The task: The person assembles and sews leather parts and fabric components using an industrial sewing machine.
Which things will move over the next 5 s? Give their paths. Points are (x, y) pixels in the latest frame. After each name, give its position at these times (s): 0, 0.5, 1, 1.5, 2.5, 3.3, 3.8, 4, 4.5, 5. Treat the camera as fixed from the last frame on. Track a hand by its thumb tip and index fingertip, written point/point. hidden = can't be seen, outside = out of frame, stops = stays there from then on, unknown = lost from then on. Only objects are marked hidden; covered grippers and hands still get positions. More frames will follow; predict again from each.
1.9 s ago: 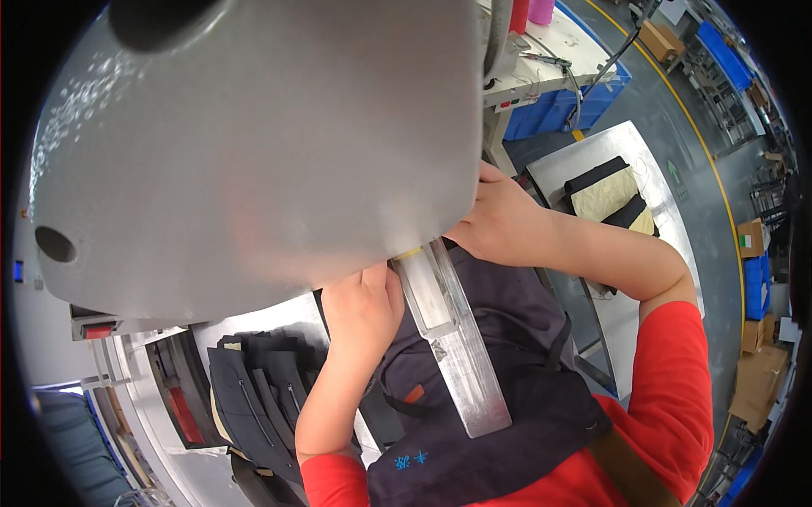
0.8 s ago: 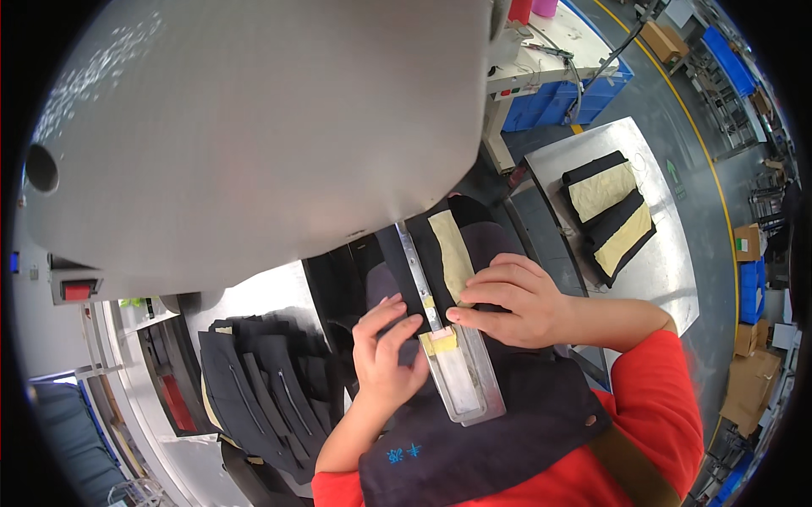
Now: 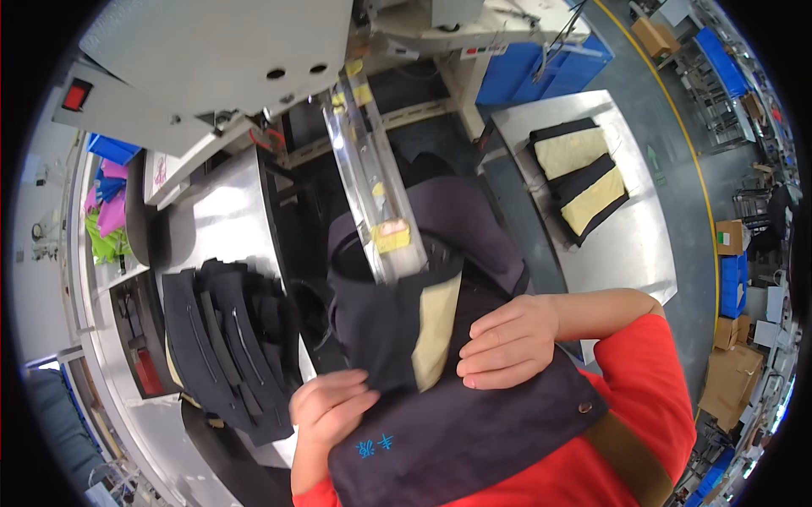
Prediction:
black fabric sleeve with pale yellow panel: (396, 327) (267, 365) (275, 354) (293, 352) (299, 324) (336, 281) (363, 265) (434, 231) (469, 222) (461, 233)
thread snips: (515, 14) (522, 13) (514, 53) (326, 258) (462, 74) (484, 38) (498, 16) stops
left hand: (367, 389)/(370, 392) (254, 407)/(256, 413) (256, 390)/(259, 393) (275, 383)/(278, 391) (282, 358)/(286, 360) (313, 315)/(322, 314) (341, 308)/(338, 295) (408, 306)/(402, 285) (460, 273)/(466, 260) (451, 283)/(455, 269)
right hand: (480, 373)/(472, 375) (535, 18)/(526, 4) (511, 54)/(513, 48) (351, 255)/(354, 249) (475, 80)/(475, 73) (462, 144)/(456, 135) (426, 260)/(423, 249) (463, 252)/(468, 239) (491, 255)/(502, 233) (530, 213)/(537, 209)

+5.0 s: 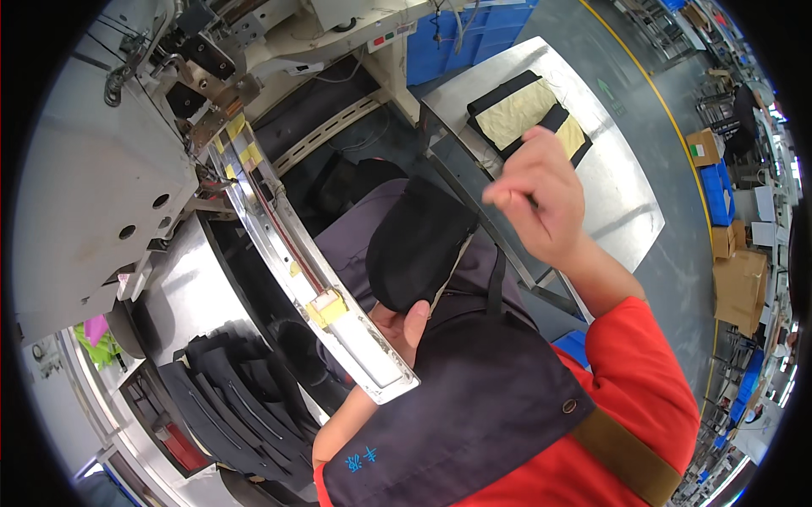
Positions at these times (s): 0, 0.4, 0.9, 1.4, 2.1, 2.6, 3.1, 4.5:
black fabric sleeve with pale yellow panel: (419, 243) (414, 249) (404, 257) (402, 252) (414, 215) (440, 193) (502, 98) (495, 90)
black zippered fabric sleeve with gray perforated lining: (197, 416) (197, 416) (197, 416) (197, 416) (197, 416) (197, 416) (197, 416) (134, 412)
left hand: (420, 301)/(422, 282) (432, 303)/(426, 271) (429, 302)/(424, 272) (433, 305)/(431, 280) (414, 290)/(338, 223) (395, 230)/(386, 220) (399, 254)/(403, 241) (110, 427)/(118, 424)
right hand: (484, 212)/(491, 207) (451, 281)/(450, 274) (462, 286)/(460, 284) (450, 294)/(454, 289) (436, 219)/(422, 206) (446, 196)/(440, 187) (505, 122)/(511, 119) (400, 251)/(394, 247)

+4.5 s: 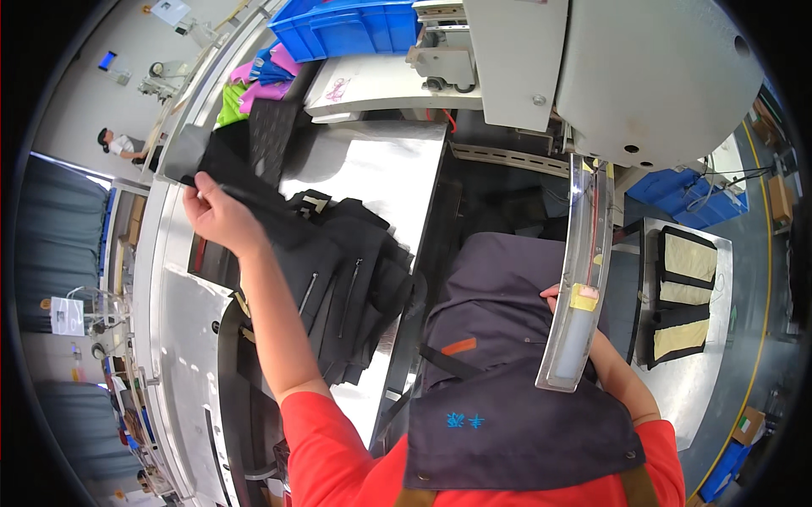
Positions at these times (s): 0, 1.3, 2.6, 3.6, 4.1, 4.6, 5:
black zippered fabric sleeve with gray perforated lining: (254, 190) (598, 327) (611, 270) (593, 277) (589, 283) (576, 279) (572, 270)
left hand: (203, 173)/(210, 179) (495, 375)/(500, 368) (560, 285)/(551, 284) (559, 280)/(542, 273) (557, 283)/(541, 275) (528, 315)/(530, 297) (493, 383)/(522, 358)
right hand: (549, 301)/(546, 294) (567, 408)/(565, 400) (598, 178)/(604, 174) (595, 188)/(602, 184) (594, 189)/(601, 184) (614, 303)/(611, 300) (550, 325)/(540, 314)

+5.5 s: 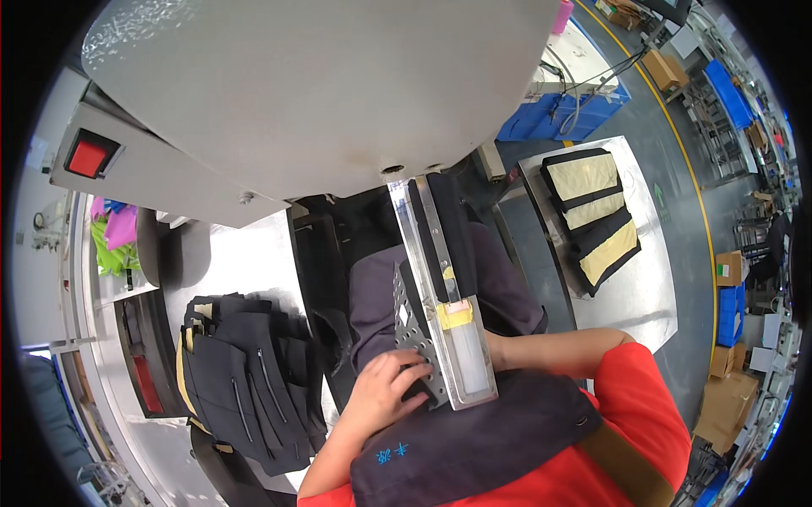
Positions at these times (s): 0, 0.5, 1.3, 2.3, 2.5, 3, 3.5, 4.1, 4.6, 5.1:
black zippered fabric sleeve with gray perforated lining: (429, 304) (389, 306) (401, 259) (408, 262) (411, 258) (417, 267) (412, 285) (414, 285) (418, 271) (417, 269)
left hand: (421, 393)/(430, 370) (322, 337)/(327, 329) (376, 228)/(377, 207) (398, 202)/(387, 198) (392, 226)/(389, 216) (394, 239)/(406, 218) (386, 206)/(377, 193) (388, 250)/(398, 235) (409, 261)/(413, 228) (410, 260)/(412, 229)
right hand: (434, 329)/(419, 342) (511, 266)/(496, 256) (436, 326)/(416, 318) (437, 319)/(426, 297) (440, 319)/(428, 294) (433, 291)/(436, 261) (431, 262)/(419, 236) (437, 265)/(427, 239) (444, 272)/(436, 241) (445, 269)/(437, 241)

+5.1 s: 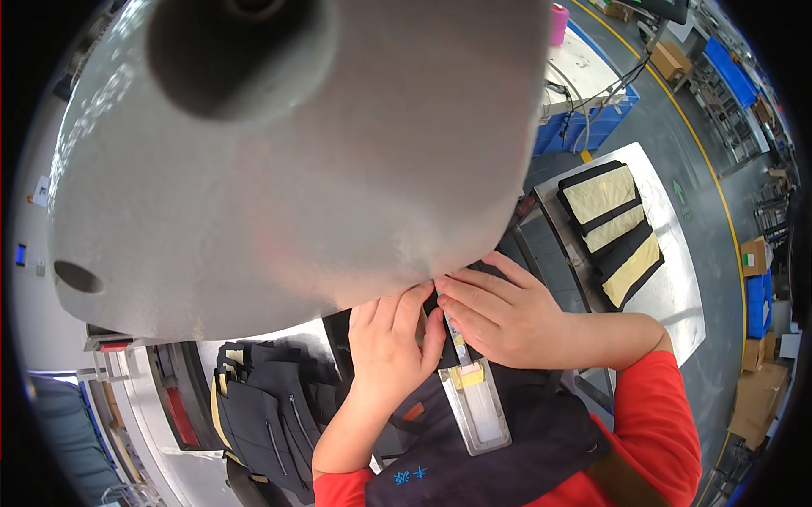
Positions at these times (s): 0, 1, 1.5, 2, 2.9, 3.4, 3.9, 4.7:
black zippered fabric sleeve with gray perforated lining: (436, 319) (430, 288) (432, 286) (427, 288) (414, 285) (468, 260) (472, 251) (459, 348)
left hand: (427, 314)/(427, 286) (432, 334)/(433, 318) (444, 346)/(441, 324) (443, 347)/(442, 329) (422, 286)/(416, 274) (402, 256)/(398, 242) (401, 257)/(396, 244) (439, 405)/(436, 418)
right hand: (461, 322)/(452, 296) (464, 353)/(463, 336) (480, 347)/(468, 331) (480, 346)/(466, 326) (457, 280)/(449, 265) (442, 240)/(436, 223) (444, 237)/(434, 222) (494, 403)/(492, 402)

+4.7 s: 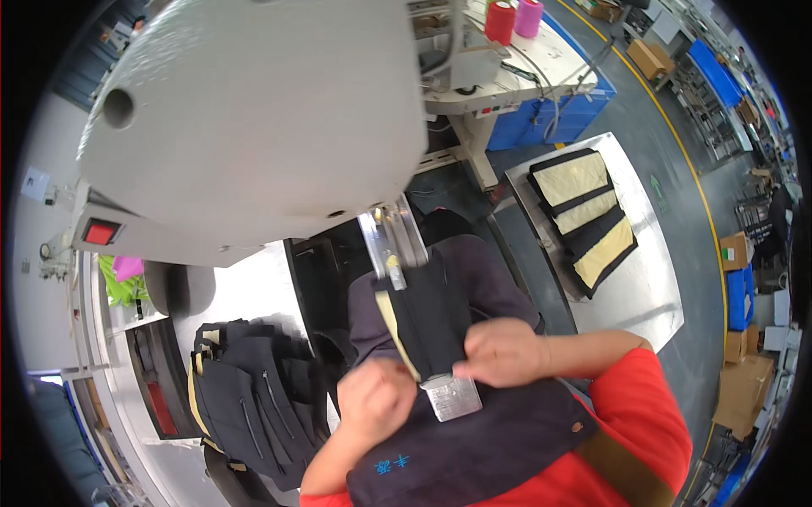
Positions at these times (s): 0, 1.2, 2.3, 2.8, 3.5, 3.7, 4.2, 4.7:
black zippered fabric sleeve with gray perforated lining: (425, 317) (365, 399) (311, 347) (316, 341) (321, 330) (355, 355) (381, 352) (370, 370)
left hand: (407, 377)/(404, 388) (371, 437)/(363, 435) (285, 397)/(279, 408) (281, 383)/(274, 398) (258, 379)/(254, 392) (306, 420)/(297, 414) (390, 386)/(373, 373) (363, 354)/(354, 351)
right hand: (463, 373)/(460, 370) (466, 203)/(471, 205) (522, 86)/(523, 71) (523, 63)/(518, 54) (408, 305)/(397, 305) (410, 319)/(398, 316) (444, 365)/(441, 360) (442, 385)/(420, 384)

